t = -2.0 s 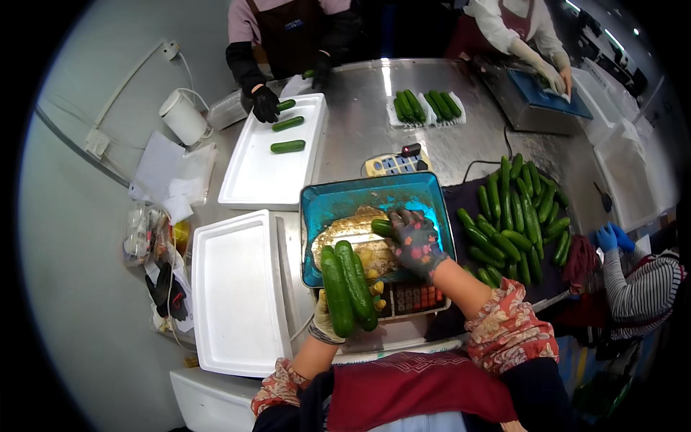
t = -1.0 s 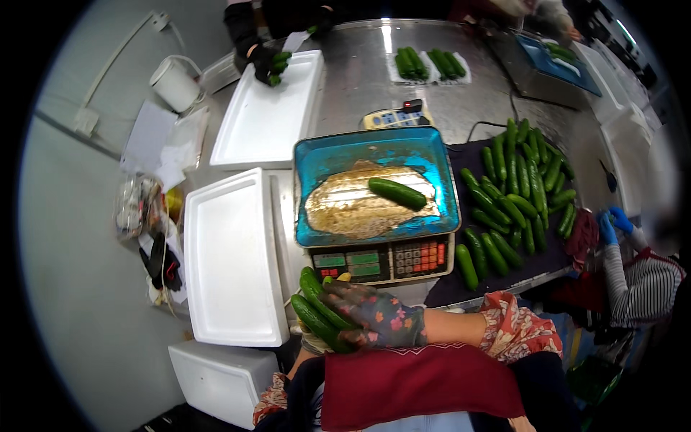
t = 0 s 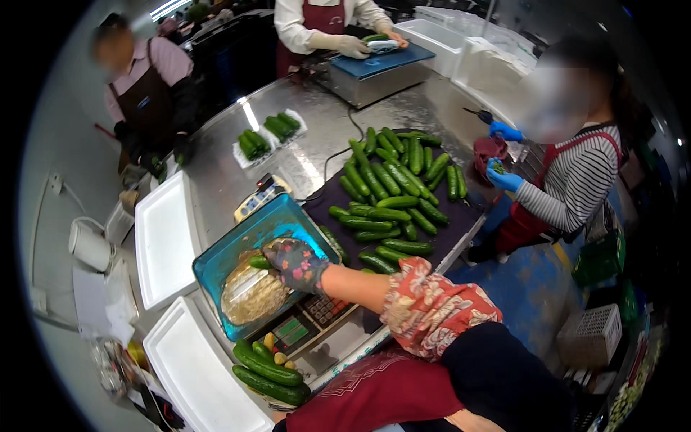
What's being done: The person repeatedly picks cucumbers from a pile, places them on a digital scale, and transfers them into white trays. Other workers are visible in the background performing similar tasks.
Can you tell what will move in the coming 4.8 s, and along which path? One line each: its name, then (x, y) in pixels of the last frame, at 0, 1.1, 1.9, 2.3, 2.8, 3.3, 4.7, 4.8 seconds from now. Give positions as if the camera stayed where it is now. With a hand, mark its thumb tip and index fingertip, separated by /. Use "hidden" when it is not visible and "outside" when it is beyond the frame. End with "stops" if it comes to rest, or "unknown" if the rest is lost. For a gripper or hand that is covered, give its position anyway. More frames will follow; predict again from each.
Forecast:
green cucumber: (270, 262) (448, 188) (265, 284) (269, 276) (269, 276) (269, 276) (263, 322) (274, 317)
thin green cucumber: (451, 181) (460, 178) (334, 395) outside hidden hidden hidden hidden
green cucumber: (267, 387) (304, 357) (295, 395) (323, 405) (275, 427) (246, 423) (259, 360) (272, 339)
green cucumber: (268, 365) (303, 333) (286, 378) (320, 390) (262, 411) (232, 406) (259, 336) (269, 325)
green cucumber: (265, 353) (301, 321) (261, 381) (258, 393) (255, 405) (222, 399) hidden hidden
left hand: (240, 369)/(258, 340) (271, 346)/(303, 307) (275, 406)/(279, 358) (294, 412)/(300, 384) (246, 431)/(250, 390) (219, 427)/(216, 383) (242, 347)/(247, 317) (255, 340)/(269, 307)
right hand: (273, 266)/(270, 258) (443, 191)/(445, 195) (268, 303)/(255, 290) outside (313, 340)/(307, 338) (322, 296)/(318, 294) (278, 328)/(264, 308) (287, 329)/(270, 302)

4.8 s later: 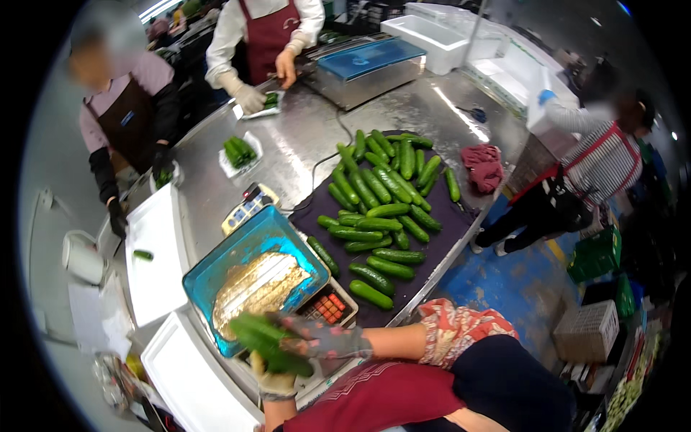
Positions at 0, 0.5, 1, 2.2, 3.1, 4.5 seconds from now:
green cucumber: (270, 329) (384, 305) (411, 280) (403, 237) (403, 237) hidden
green cucumber: (268, 352) (339, 301) (352, 292) (368, 290) (367, 294) (250, 301)
green cucumber: (265, 338) (361, 292) (386, 273) (378, 297) (378, 300) (261, 291)
green cucumber: hidden (358, 314) (373, 297) (347, 288) (347, 291) (265, 273)
green cucumber: hidden hidden hidden (428, 215) (439, 199) (276, 254)
green cucumber: hidden hidden hidden hidden (428, 198) (297, 262)
left hand: (251, 354)/(264, 320) (356, 310)/(352, 289) (366, 292)/(366, 273) (355, 294)/(369, 274) (353, 298)/(370, 275) (232, 301)/(221, 294)
right hand: (283, 343)/(266, 315) (381, 300)/(360, 282) (409, 269)/(378, 267) (415, 241)/(414, 222) (452, 178)/(431, 185) (293, 244)/(291, 236)

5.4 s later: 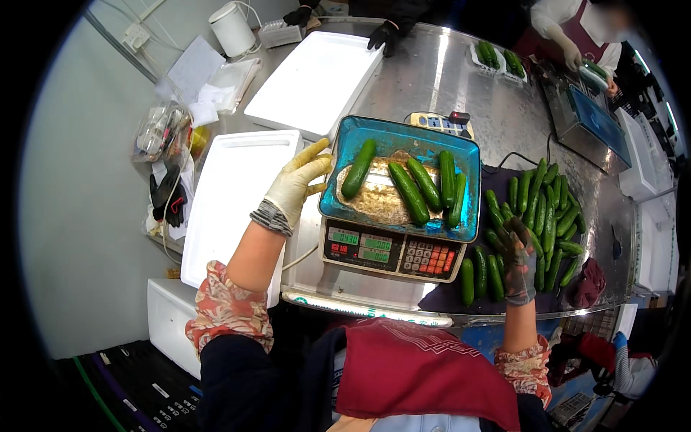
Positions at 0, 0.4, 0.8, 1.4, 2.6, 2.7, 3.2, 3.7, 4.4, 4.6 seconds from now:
green cucumber: (360, 167) (360, 167) (360, 167) (363, 165) (350, 173) (348, 173) (346, 178) (346, 182) (338, 178) (337, 179)
green cucumber: hidden hidden hidden (493, 206) (485, 206) (483, 205) (495, 207) (469, 203) stops
left hand: (325, 158)/(328, 145) (332, 163)/(333, 152) (343, 165)/(336, 146) (356, 176)/(357, 144) (345, 175)/(340, 155) (342, 176)/(338, 156) (340, 181)/(339, 163) (339, 183)/(340, 169) stops
right hand: (520, 237)/(514, 220) (502, 225)/(501, 209) (495, 232)/(500, 214) (548, 265)/(548, 258) (480, 203)/(482, 191) (479, 203)/(480, 191) (503, 188)/(494, 183) (490, 191)/(484, 184) (475, 211)/(478, 197) (474, 211)/(476, 196)

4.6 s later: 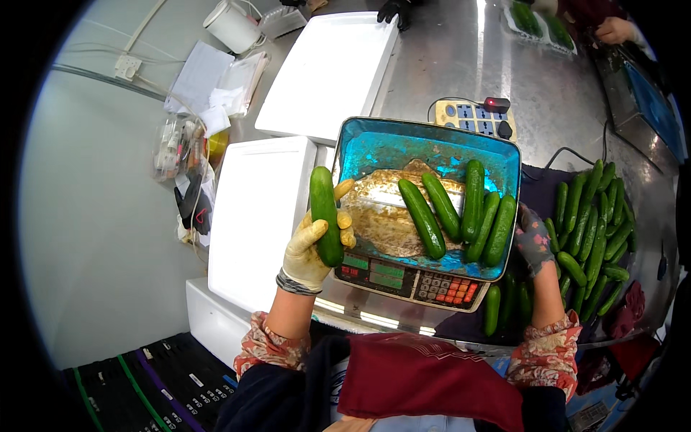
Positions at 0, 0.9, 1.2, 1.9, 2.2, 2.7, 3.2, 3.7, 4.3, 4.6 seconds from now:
green cucumber: (325, 216) (355, 217) (349, 222) (314, 214) (297, 216) (486, 273) (532, 228) hidden hidden hidden
green cucumber: (421, 218) (421, 218) (421, 218) (421, 218) (421, 218) (421, 218) (421, 218) (421, 218) (410, 194) (404, 209)
green cucumber: (442, 206) (442, 206) (442, 206) (442, 206) (442, 206) (442, 206) (442, 206) (442, 206) (436, 188) (424, 212)
green cucumber: (472, 201) (472, 201) (472, 201) (472, 201) (472, 201) (472, 201) (472, 201) (472, 201) (433, 177) (429, 196)
green cucumber: (483, 227) (483, 227) (483, 227) (483, 227) (483, 227) (483, 227) (483, 227) (462, 216) (434, 202) (434, 217)
green cucumber: (499, 230) (499, 230) (499, 232) (532, 220) (532, 220) (532, 220) hidden hidden hidden hidden
green cucumber: hidden (497, 231) (434, 197) (361, 156) (361, 156) (361, 156) (368, 159) (392, 202) (391, 196) (382, 207)
left hand: (322, 223)/(344, 189) (357, 227)/(377, 198) (350, 230)/(370, 203) (315, 219)/(333, 187) (297, 221)/(317, 187) (443, 347)/(471, 284) (375, 181)/(368, 141) (391, 195)/(402, 187) (418, 197)/(418, 183) (411, 227)/(413, 176)
right hand: (513, 223)/(517, 203) (533, 211)/(520, 187) (504, 218)/(507, 191) (552, 213)/(557, 197) (569, 242)/(575, 224) (497, 311)/(493, 263) (526, 235)/(542, 210) (453, 204)/(475, 160) (423, 203)/(436, 167) (415, 228)/(438, 163)

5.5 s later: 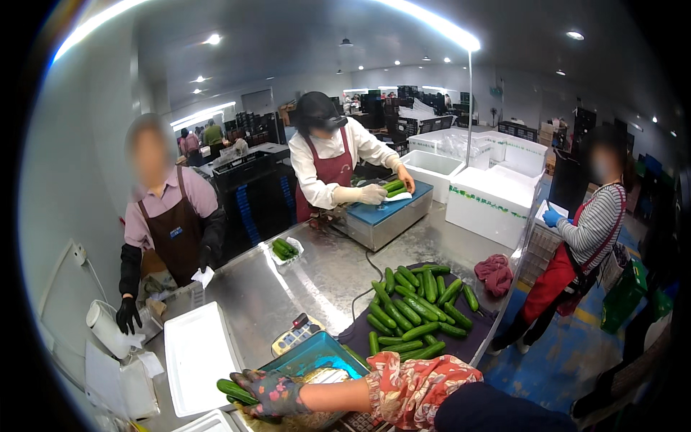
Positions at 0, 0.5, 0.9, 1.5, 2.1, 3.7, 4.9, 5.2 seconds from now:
green cucumber: (238, 392) (215, 392) (205, 390) (189, 367) (193, 350) (193, 350) hidden hidden
green cucumber: (247, 390) (216, 383) (209, 376) (197, 374) (191, 342) (191, 342) hidden hidden
green cucumber: (243, 398) (213, 401) (211, 397) (193, 378) (201, 327) (201, 327) hidden hidden
green cucumber: (256, 402) (228, 405) (221, 404) (201, 381) (189, 329) hidden hidden hidden
green cucumber: (240, 407) (218, 404) (217, 402) (194, 381) (202, 365) (214, 358) (214, 358) hidden
green cucumber: hidden hidden hidden hidden hidden (424, 375) (416, 364) (397, 379)
green cucumber: hidden hidden hidden hidden hidden (419, 370) (420, 364) (405, 378)
left hand: (243, 398)/(247, 379) (215, 401)/(226, 382) (190, 395)/(203, 370) (180, 372)/(190, 367) (187, 362)/(196, 361) (422, 391)/(416, 370) (429, 375)/(413, 359) (405, 375)/(401, 369)
right hand: (250, 411)/(233, 374) (228, 412)/(209, 378) (237, 389)/(223, 363) (428, 340)/(426, 333) (445, 359)/(443, 355) (428, 372)/(421, 366) (427, 328)/(417, 322) (454, 301)/(445, 291)

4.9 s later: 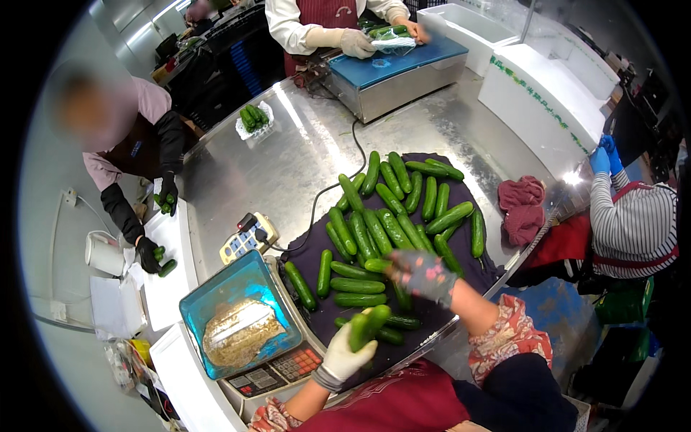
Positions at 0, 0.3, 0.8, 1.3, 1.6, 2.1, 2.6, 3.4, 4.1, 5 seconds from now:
green cucumber: (360, 332) (326, 346) (346, 356) (275, 376) (244, 377) (227, 326) (224, 334) (224, 334) (220, 332) (203, 350)
green cucumber: (375, 322) (347, 336) (372, 351) (307, 373) (277, 370) (252, 319) (251, 324) stops
green cucumber: (449, 217) (452, 220) (359, 366) (297, 387) (273, 384) (243, 326) stops
green cucumber: (299, 285) (299, 285) (299, 285) (298, 275) (311, 276) (255, 319) (262, 319) stops
left hand: (375, 345)/(368, 311) (340, 342)/(352, 316) (346, 360)/(368, 342) (275, 394)/(310, 347) (258, 389)/(279, 343) (235, 323)/(223, 310) (202, 351)/(194, 336) (203, 352)/(203, 338) (228, 332)/(206, 314) (200, 351)/(197, 335)
right hand: (409, 264)/(398, 251) (463, 229)/(457, 208) (369, 355)/(344, 348) (305, 282)/(303, 258) (316, 272)/(316, 263) (265, 328)/(269, 307) (333, 334)/(332, 315) (319, 351)/(316, 337) (423, 317)/(423, 305) (372, 342)/(382, 326)

